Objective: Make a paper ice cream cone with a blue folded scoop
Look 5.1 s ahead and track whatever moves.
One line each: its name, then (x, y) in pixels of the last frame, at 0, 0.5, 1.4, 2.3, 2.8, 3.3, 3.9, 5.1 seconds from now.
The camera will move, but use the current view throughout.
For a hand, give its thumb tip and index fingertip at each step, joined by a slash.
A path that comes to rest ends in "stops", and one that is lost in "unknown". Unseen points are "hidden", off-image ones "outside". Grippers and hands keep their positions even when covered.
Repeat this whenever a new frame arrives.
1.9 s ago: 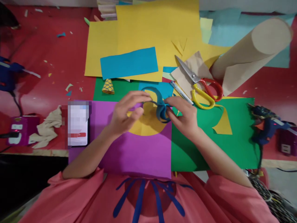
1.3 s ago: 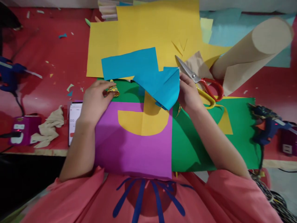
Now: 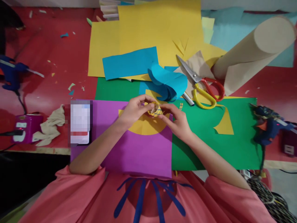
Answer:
yellow crosshatched paper cone: (155, 110) (159, 108) (161, 109) (148, 104) (145, 102) (149, 105) (152, 107) (151, 108)
dark blue glue gun with crusted nozzle: (271, 126) (271, 126) (271, 126) (271, 126) (275, 124) (253, 121) (196, 111) (188, 112)
left hand: (155, 102)/(155, 102) (156, 111)/(156, 108) (141, 96)/(142, 101) (157, 111)/(153, 105) (153, 111)/(149, 103) (154, 113)/(152, 102) (156, 116)/(155, 103) (156, 114)/(156, 102)
right hand: (157, 116)/(157, 107) (160, 113)/(161, 105) (159, 117)/(159, 106) (194, 116)/(189, 117) (255, 136)/(269, 141) unknown

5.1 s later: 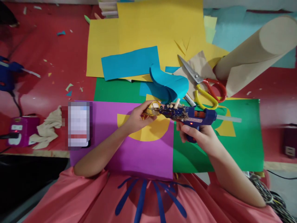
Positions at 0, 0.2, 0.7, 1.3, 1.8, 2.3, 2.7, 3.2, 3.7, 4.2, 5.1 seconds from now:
blue folded paper scoop: (169, 85) (169, 85) (169, 85) (169, 85) (169, 85) (169, 85) (169, 85) (169, 85) (169, 85) (169, 85) (183, 82)
yellow crosshatched paper cone: (153, 110) (153, 110) (153, 110) (154, 111) (154, 111) (154, 111) (154, 111) (150, 107) (148, 104) (144, 98) (134, 100)
dark blue glue gun with crusted nozzle: (194, 118) (194, 119) (199, 122) (198, 116) (198, 119) (202, 119) (199, 119) (224, 115) (261, 129) (254, 132) (254, 132)
left hand: (157, 116)/(157, 104) (158, 117)/(158, 104) (157, 118)/(158, 105) (155, 117)/(158, 104) (155, 118)/(158, 105) (155, 117)/(158, 105) (156, 117)/(157, 105) (154, 114)/(153, 102) (152, 111)/(148, 100) (149, 106)/(145, 95) (140, 103)/(141, 88)
right hand: (180, 125)/(180, 130) (182, 129)/(183, 134) (187, 130)/(190, 134) (183, 125)/(184, 127) (183, 128)/(189, 133) (186, 128)/(185, 129) (183, 127)/(185, 129) (203, 121)/(205, 124) (249, 134)/(250, 135) (258, 113)/(259, 109) (180, 97)/(186, 78)

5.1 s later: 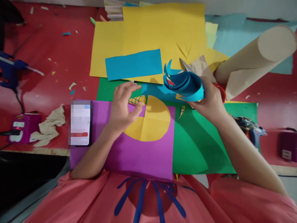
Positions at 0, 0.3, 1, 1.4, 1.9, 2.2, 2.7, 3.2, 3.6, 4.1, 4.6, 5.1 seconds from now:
blue folded paper scoop: (185, 84) (165, 106) (160, 118) (160, 123) (162, 124) (165, 124) (168, 119) (162, 118) (167, 112) (172, 112) (178, 106) (185, 97)
yellow crosshatched paper cone: (137, 100) (137, 101) (137, 101) (137, 101) (137, 101) (137, 101) (137, 101) (137, 101) (137, 101) (137, 101) (140, 101) (154, 104)
left hand: (143, 103)/(144, 89) (178, 125)/(165, 98) (168, 123)/(167, 104) (175, 132)/(177, 111) (172, 128)/(181, 118) (170, 132)/(175, 110) (165, 125)/(164, 108) (164, 123)/(162, 110) (156, 109)/(153, 106) (164, 116)/(159, 109) (141, 107)/(141, 94) (160, 112)/(155, 98)
right hand: (181, 99)/(187, 81) (168, 119)/(172, 104) (170, 123)/(167, 117) (162, 134)/(162, 121) (164, 134)/(158, 123) (165, 133)/(159, 121) (165, 126)/(163, 113) (167, 121)/(158, 113) (181, 113)/(192, 87) (165, 116)/(170, 114) (172, 109)/(172, 107) (178, 102)/(179, 91)

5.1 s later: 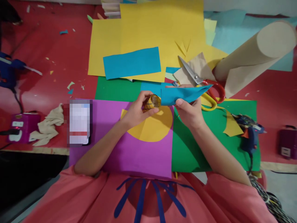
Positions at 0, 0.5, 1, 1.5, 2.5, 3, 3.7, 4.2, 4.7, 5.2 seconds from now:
blue folded paper scoop: (183, 95) (176, 103) (174, 104) (174, 104) (168, 102) (171, 102) (173, 114) (174, 113) (173, 105) (172, 106)
yellow crosshatched paper cone: (152, 102) (150, 104) (149, 104) (149, 104) (150, 107) (153, 107) (151, 115) (153, 117) (154, 112) (155, 110)
left hand: (158, 110)/(153, 97) (160, 111)/(155, 99) (156, 110)/(155, 98) (155, 110)/(155, 99) (152, 110)/(152, 101) (153, 106)/(153, 99) (162, 126)/(162, 114) (164, 129)/(161, 115) (159, 116)/(157, 107) (154, 114)/(154, 105)
right hand: (176, 100)/(177, 89) (167, 107)/(172, 101) (164, 109)/(169, 102) (163, 108)/(170, 102) (156, 108)/(163, 103) (158, 100)/(163, 103) (162, 125)/(157, 109) (161, 122)/(157, 115) (162, 110)/(163, 101) (163, 104)/(162, 101)

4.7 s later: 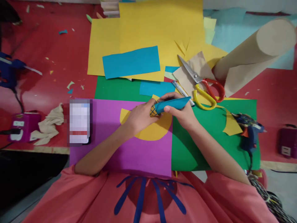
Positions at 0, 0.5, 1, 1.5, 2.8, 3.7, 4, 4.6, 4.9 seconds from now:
blue folded paper scoop: (172, 104) (171, 105) (171, 104) (165, 99) (162, 102) (162, 97) (167, 99) (172, 99) (173, 100)
left hand: (159, 115)/(156, 106) (153, 114)/(154, 104) (163, 112)/(161, 105) (162, 109)/(154, 94) (160, 112)/(159, 97) (160, 107)/(158, 94) (163, 115)/(158, 98) (165, 112)/(159, 96) (161, 112)/(159, 99)
right hand: (161, 109)/(162, 100) (162, 103)/(161, 100) (161, 108)/(163, 92) (165, 101)/(166, 94) (170, 99)/(169, 98) (161, 103)/(161, 96) (162, 105)/(165, 96) (161, 100)/(168, 98) (163, 102)/(169, 97)

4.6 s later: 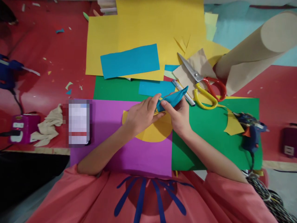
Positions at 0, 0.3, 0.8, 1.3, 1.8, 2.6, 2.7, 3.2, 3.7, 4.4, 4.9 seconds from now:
blue folded paper scoop: (172, 99) (172, 100) (173, 102) (174, 104) (165, 98) (161, 97) (161, 97) (157, 99) (157, 100) (160, 96) (160, 93)
yellow crosshatched paper cone: (156, 110) (150, 108) (151, 111) (151, 114) hidden hidden hidden (149, 123) (149, 120) (149, 118) (148, 116)
left hand: (164, 113)/(159, 96) (161, 113)/(159, 99) (164, 117)/(162, 110) (163, 119)/(160, 115) (162, 107)/(163, 97) (164, 107)/(160, 102) (163, 106)/(160, 102) (152, 99)/(158, 102) (154, 99)/(155, 94) (157, 97)/(160, 101) (155, 95)/(156, 106)
right hand: (160, 101)/(168, 98) (162, 102)/(168, 97) (162, 105)/(169, 99) (161, 113)/(168, 103) (155, 98)/(157, 96) (161, 99)/(162, 105) (161, 100)/(162, 105) (164, 101)/(164, 107) (157, 103)/(162, 109) (159, 102)/(165, 111) (158, 107)/(158, 106)

